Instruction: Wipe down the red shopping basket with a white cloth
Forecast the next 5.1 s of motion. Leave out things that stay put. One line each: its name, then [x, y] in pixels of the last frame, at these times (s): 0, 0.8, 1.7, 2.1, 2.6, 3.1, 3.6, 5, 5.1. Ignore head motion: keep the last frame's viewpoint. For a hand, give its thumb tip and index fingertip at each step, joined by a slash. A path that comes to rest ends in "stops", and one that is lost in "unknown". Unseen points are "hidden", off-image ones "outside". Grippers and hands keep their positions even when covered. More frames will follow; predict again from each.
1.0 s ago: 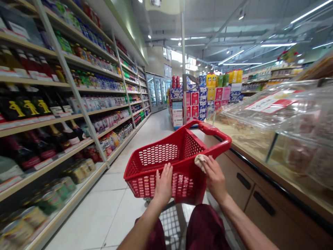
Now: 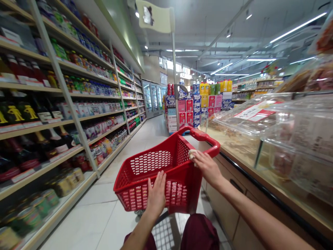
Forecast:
red shopping basket cart: [164, 172] [165, 171] [163, 173] [163, 173] [162, 169] [163, 169] [168, 168] [175, 163] [173, 161]
white cloth: [193, 155] [207, 145] [183, 159] [172, 164] [177, 158] [170, 167] [170, 180] [170, 181] [178, 179]
left hand: [157, 193]/[165, 173] [158, 194]/[166, 173] [163, 192]/[168, 173] [155, 197]/[159, 177] [149, 198]/[151, 179] [147, 203]/[145, 184] [148, 204]/[148, 185] [155, 195]/[163, 180] [154, 196]/[161, 180]
right hand: [204, 158]/[195, 155] [209, 155]/[201, 149] [193, 164]/[183, 160] [181, 168]/[173, 164] [181, 167]/[173, 161] [175, 175]/[165, 170] [178, 186]/[168, 180] [178, 192]/[169, 186] [181, 193]/[173, 185]

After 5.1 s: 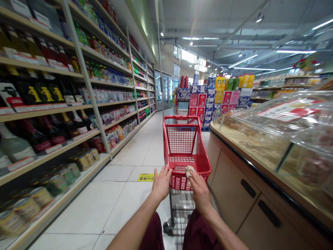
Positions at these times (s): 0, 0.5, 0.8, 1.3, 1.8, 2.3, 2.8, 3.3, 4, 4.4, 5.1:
white cloth: [189, 172] [183, 172] [194, 172] [201, 173] [201, 182] [203, 186] [194, 167] [201, 170] [205, 168] [204, 169] [202, 169]
left hand: [165, 184]/[171, 170] [164, 182]/[171, 170] [165, 178]/[170, 168] [175, 187]/[178, 170] [174, 188]/[178, 171] [171, 186]/[175, 172] [171, 187]/[176, 173] [170, 192]/[177, 173] unknown
right hand: [192, 185]/[183, 177] [188, 188]/[181, 183] [197, 188]/[191, 180] [208, 186]/[199, 178] [206, 190]/[198, 184] [211, 192]/[202, 182] [201, 178]/[193, 169] [202, 180]/[196, 171] [205, 180]/[199, 170] stops

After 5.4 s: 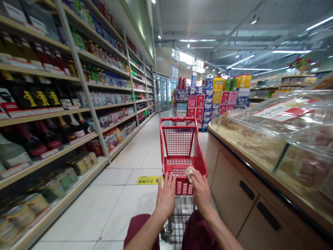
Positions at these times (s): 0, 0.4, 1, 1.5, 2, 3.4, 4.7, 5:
red shopping basket cart: [182, 158] [182, 157] [181, 157] [182, 156] [183, 156] [182, 150] [178, 149] [175, 149]
white cloth: [190, 173] [194, 172] [187, 175] [193, 172] [197, 171] [204, 165] [213, 167] [199, 166]
left hand: [168, 194]/[175, 176] [169, 195]/[175, 176] [169, 194]/[175, 177] [167, 195]/[173, 176] [171, 192]/[174, 176] [180, 175]/[184, 164] [179, 167]/[182, 155] [175, 169]/[180, 156]
right hand: [198, 185]/[190, 174] [200, 185]/[192, 174] [197, 187]/[188, 176] [198, 184]/[191, 174] [199, 183]/[193, 171] [208, 176]/[203, 167] [222, 177]/[214, 167] [208, 179]/[201, 167]

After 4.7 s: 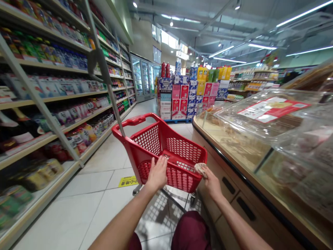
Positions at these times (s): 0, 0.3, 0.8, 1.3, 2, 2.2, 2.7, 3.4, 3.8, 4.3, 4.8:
red shopping basket cart: [163, 154] [160, 154] [151, 158] [151, 160] [152, 163] [154, 164] [154, 163] [153, 161] [156, 159] stops
white cloth: [200, 169] [186, 170] [185, 159] [193, 160] [176, 164] [151, 163] [121, 159] [169, 161] [196, 161] [200, 179] [194, 165]
left hand: [165, 174]/[168, 159] [161, 178]/[166, 162] [155, 178]/[158, 161] [155, 179]/[157, 163] [132, 179]/[135, 161] [129, 179]/[132, 162] [104, 177]/[108, 157] [130, 178]/[134, 159] [140, 173]/[144, 158] unknown
right hand: [208, 178]/[201, 168] [196, 184]/[189, 172] [192, 168]/[185, 159] [192, 169]/[186, 159] [178, 171]/[171, 161] [158, 172]/[151, 161] [127, 168]/[120, 159] [174, 172]/[166, 163] [198, 170]/[192, 160] [206, 188]/[199, 177] [199, 180]/[193, 169]

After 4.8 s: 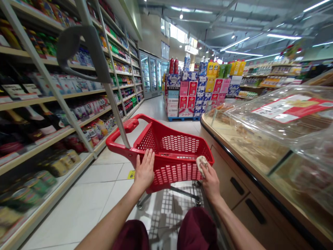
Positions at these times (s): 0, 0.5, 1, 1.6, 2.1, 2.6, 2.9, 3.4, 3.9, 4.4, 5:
white cloth: [201, 163] [189, 165] [177, 180] [171, 162] [163, 172] [153, 177] [139, 169] [140, 178] [153, 160] [172, 170] [185, 165]
left hand: [150, 170]/[154, 154] [151, 171]/[154, 155] [150, 172]/[154, 156] [150, 173]/[155, 157] [136, 168]/[142, 152] [118, 163]/[124, 147] [117, 165]/[124, 147] [116, 165]/[124, 148] [118, 165]/[124, 147] [129, 161]/[130, 146] [146, 165]/[151, 150]
right hand: [206, 178]/[200, 167] [194, 177]/[187, 170] [183, 181]/[177, 177] [176, 175]/[171, 167] [167, 176]/[162, 172] [157, 177]/[151, 175] [142, 174]/[138, 172] [141, 177]/[136, 176] [159, 171]/[152, 164] [175, 174]/[169, 170] [191, 175]/[184, 169]

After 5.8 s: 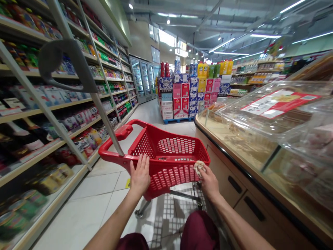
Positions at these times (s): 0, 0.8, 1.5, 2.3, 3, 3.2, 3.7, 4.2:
white cloth: [199, 168] [210, 168] [201, 159] [188, 163] [188, 163] [203, 162] [200, 159] [211, 162]
left hand: [146, 174]/[149, 158] [147, 175]/[149, 158] [146, 175]/[148, 159] [149, 177]/[151, 160] [150, 179]/[152, 161] [151, 179]/[153, 162] [152, 180]/[155, 163] [149, 178]/[153, 162]
right hand: [204, 179]/[198, 171] [215, 180]/[209, 171] [207, 168]/[202, 157] [200, 172]/[190, 161] [199, 172]/[189, 161] [206, 169]/[199, 159] [204, 163]/[199, 157] [210, 171]/[206, 161]

